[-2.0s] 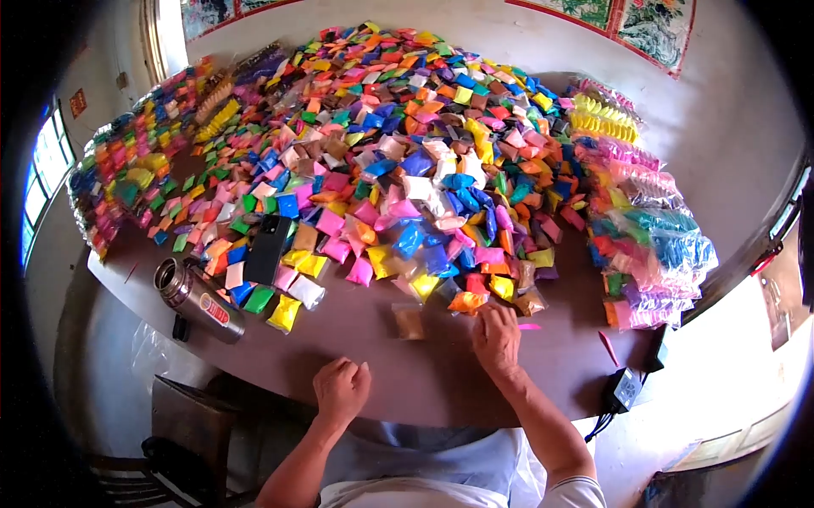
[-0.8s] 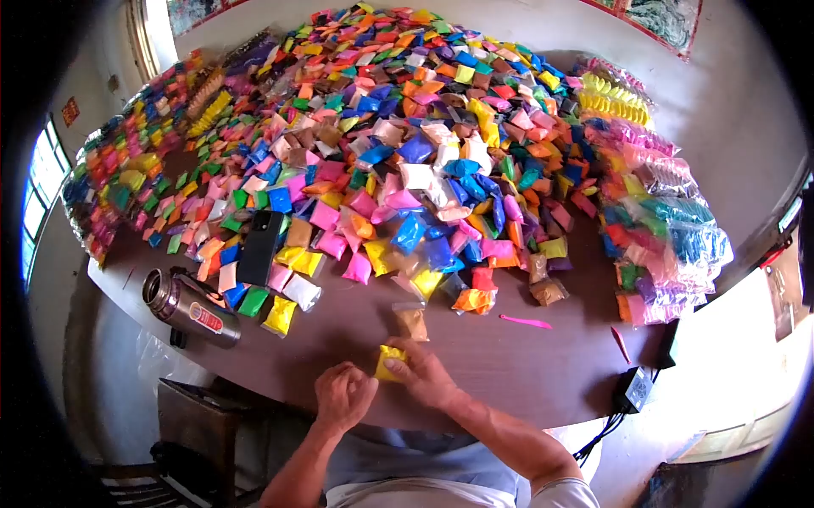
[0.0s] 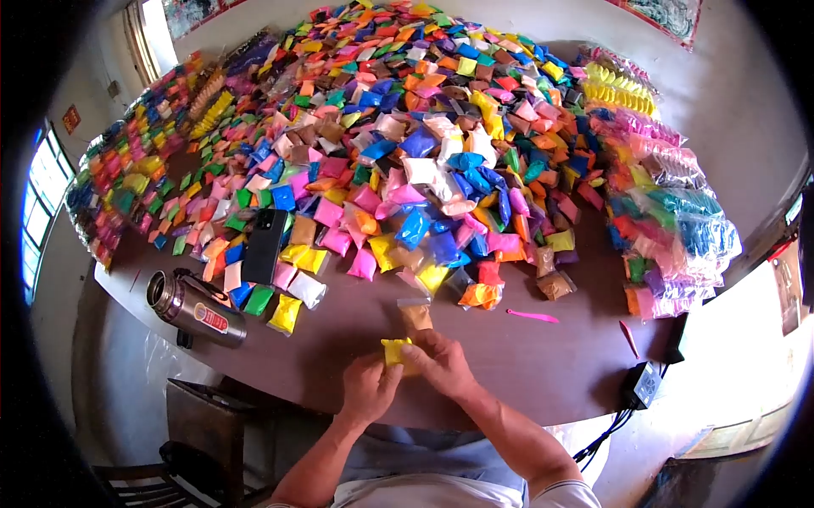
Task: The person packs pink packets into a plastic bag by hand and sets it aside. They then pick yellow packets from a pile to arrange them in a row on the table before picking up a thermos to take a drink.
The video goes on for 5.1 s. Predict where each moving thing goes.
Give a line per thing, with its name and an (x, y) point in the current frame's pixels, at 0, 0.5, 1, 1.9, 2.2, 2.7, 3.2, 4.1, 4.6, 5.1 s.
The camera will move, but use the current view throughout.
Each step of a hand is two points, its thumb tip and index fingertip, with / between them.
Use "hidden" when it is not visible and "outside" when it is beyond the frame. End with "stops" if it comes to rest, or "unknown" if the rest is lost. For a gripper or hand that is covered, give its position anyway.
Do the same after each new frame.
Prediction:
yellow packet: (397, 352) (405, 352) (407, 353) (413, 358) (406, 354) (412, 355) (413, 354) (406, 356) stops
right hand: (403, 349)/(408, 337) (409, 352)/(401, 347) (406, 354)/(400, 351) (409, 353)/(402, 355) (412, 349)/(409, 360) (406, 357)/(402, 357) (408, 354)/(403, 355) (396, 366)/(397, 352) (406, 354)/(400, 352) (402, 356)/(396, 355)

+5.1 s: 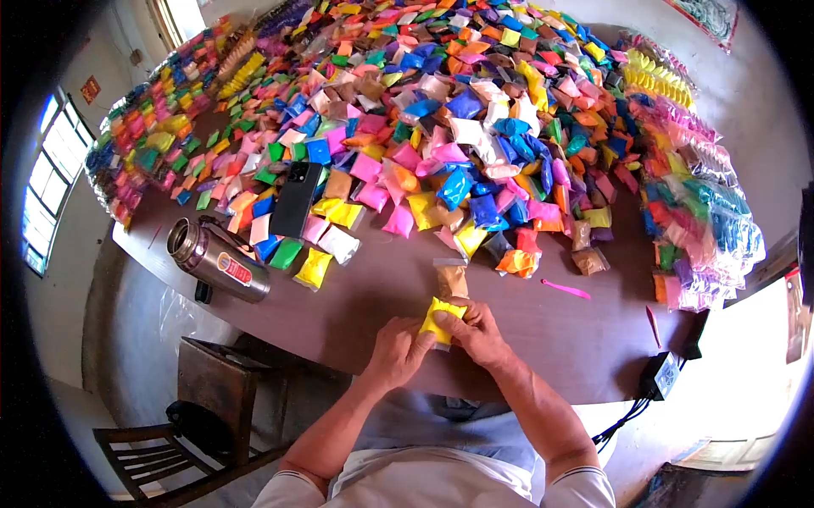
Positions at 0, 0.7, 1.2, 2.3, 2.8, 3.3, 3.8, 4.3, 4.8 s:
yellow packet: (443, 320) (443, 313) (400, 275) (382, 274) stops
yellow packet: (469, 239) (469, 239) (469, 239) (469, 239) (466, 238) (480, 256) (445, 316) (445, 324) (449, 326)
orange packet: (518, 263) (518, 263) (518, 263) (563, 238) stops
left hand: (435, 334)/(429, 332) (435, 335)/(428, 338) (440, 341)/(427, 347) (438, 341)/(423, 348) (439, 339)/(424, 344) (440, 340)/(427, 343) stops
right hand: (438, 316)/(431, 316) (446, 308)/(437, 313) (404, 274)/(410, 262) (566, 262)/(568, 256) (458, 247)/(473, 225) (479, 272)/(486, 250) (444, 329)/(445, 310) (445, 323)/(437, 319) (455, 320)/(441, 320)

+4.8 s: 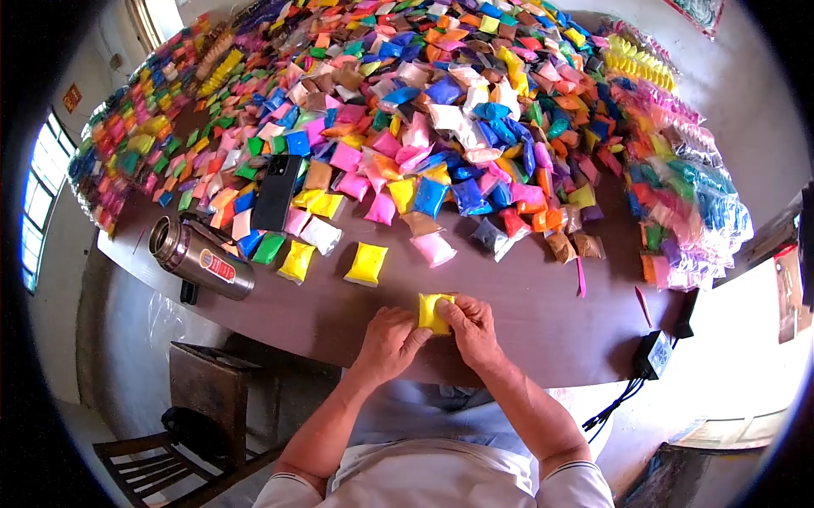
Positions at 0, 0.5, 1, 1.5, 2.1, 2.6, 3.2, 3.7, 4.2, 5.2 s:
yellow packet: (436, 312) (440, 317) (438, 316) (435, 313) (433, 314) (437, 318) (431, 311) (417, 270) (396, 270) hidden
right hand: (442, 305)/(428, 306) (431, 311)/(426, 309) (444, 321)/(433, 303) (419, 323)/(423, 304) (428, 314)/(424, 309) (431, 313)/(425, 310) (431, 314)/(426, 313) (412, 271)/(410, 268) (405, 272)/(416, 247) (376, 277)/(383, 267)

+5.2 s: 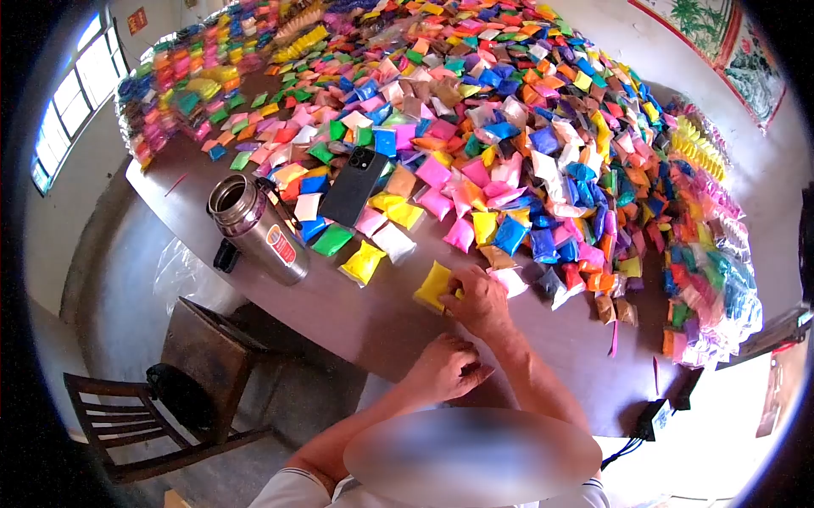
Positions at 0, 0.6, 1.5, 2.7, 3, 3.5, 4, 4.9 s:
yellow packet: (362, 263) (362, 263) (359, 265) (499, 358) (497, 348) stops
left hand: (487, 369)/(478, 363) (485, 369)/(478, 361) (480, 368)/(483, 347) (490, 364)/(481, 359) (479, 351)/(469, 349) (483, 355)/(475, 354) stops
right hand: (445, 300)/(454, 292) (444, 300)/(452, 288) (367, 266)/(376, 252) (498, 356)/(490, 350) stops

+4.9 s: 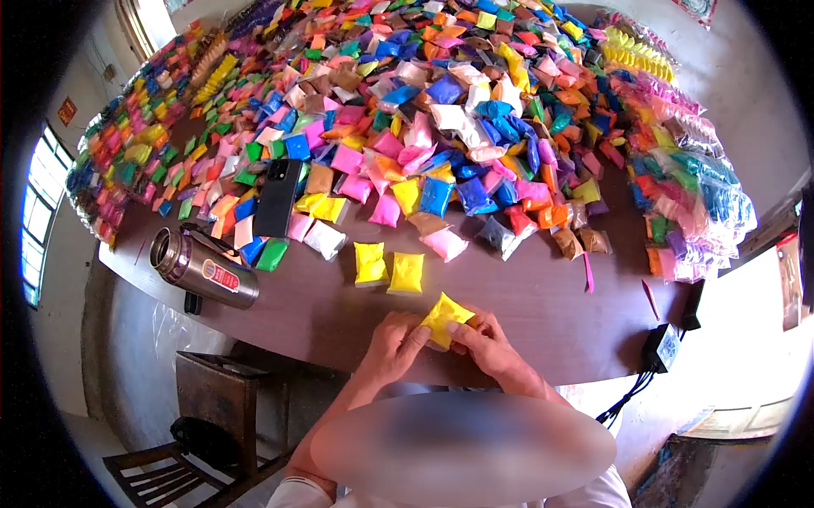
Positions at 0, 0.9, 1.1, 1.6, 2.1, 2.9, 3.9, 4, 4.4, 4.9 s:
yellow packet: (445, 320) (454, 323) (442, 322) (442, 323) (444, 326) (436, 279) (421, 268) stops
yellow packet: (328, 210) (328, 210) (328, 210) (328, 210) (328, 210) (328, 210) (328, 210) (328, 210) (317, 178) (447, 298)
left hand: (428, 329)/(426, 328) (438, 341)/(431, 339) (429, 334)/(430, 332) (438, 340)/(430, 331) (443, 340)/(432, 339) (445, 347)/(430, 345) (442, 349)/(427, 348) (442, 347)/(429, 348) (438, 344)/(439, 334) (440, 344)/(428, 341)
right hand: (446, 327)/(438, 321) (436, 335)/(445, 319) (447, 325)/(447, 314) (448, 323)/(447, 312) (444, 324)/(441, 319) (440, 286)/(446, 269) (346, 237)/(347, 229) (330, 217)/(328, 210) (323, 206)/(315, 194) (460, 310)/(447, 300)

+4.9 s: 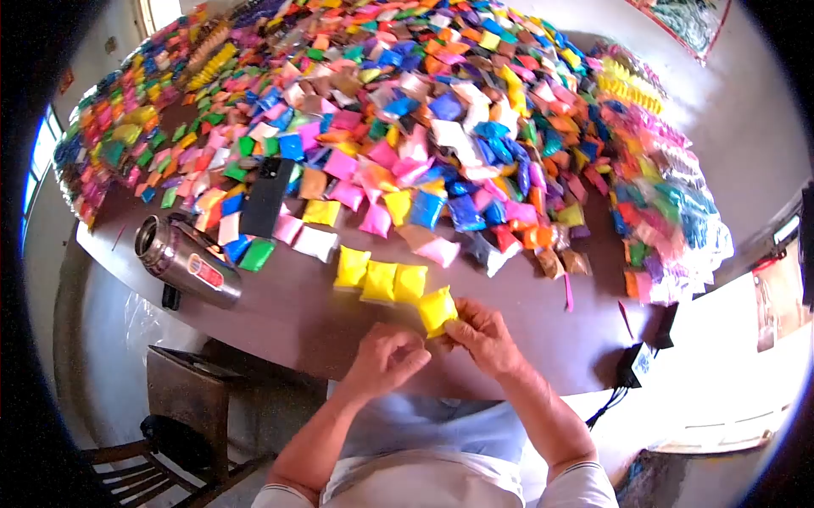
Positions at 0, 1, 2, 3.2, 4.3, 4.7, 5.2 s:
yellow packet: (436, 310) (425, 335) (430, 342) (439, 353) (437, 341) (453, 303) (445, 293)
right hand: (449, 322)/(437, 312) (437, 343)/(428, 336) (438, 344)/(430, 338) (452, 355)/(441, 334) (438, 346)/(433, 340) (452, 304)/(455, 289) (451, 295)/(460, 275)

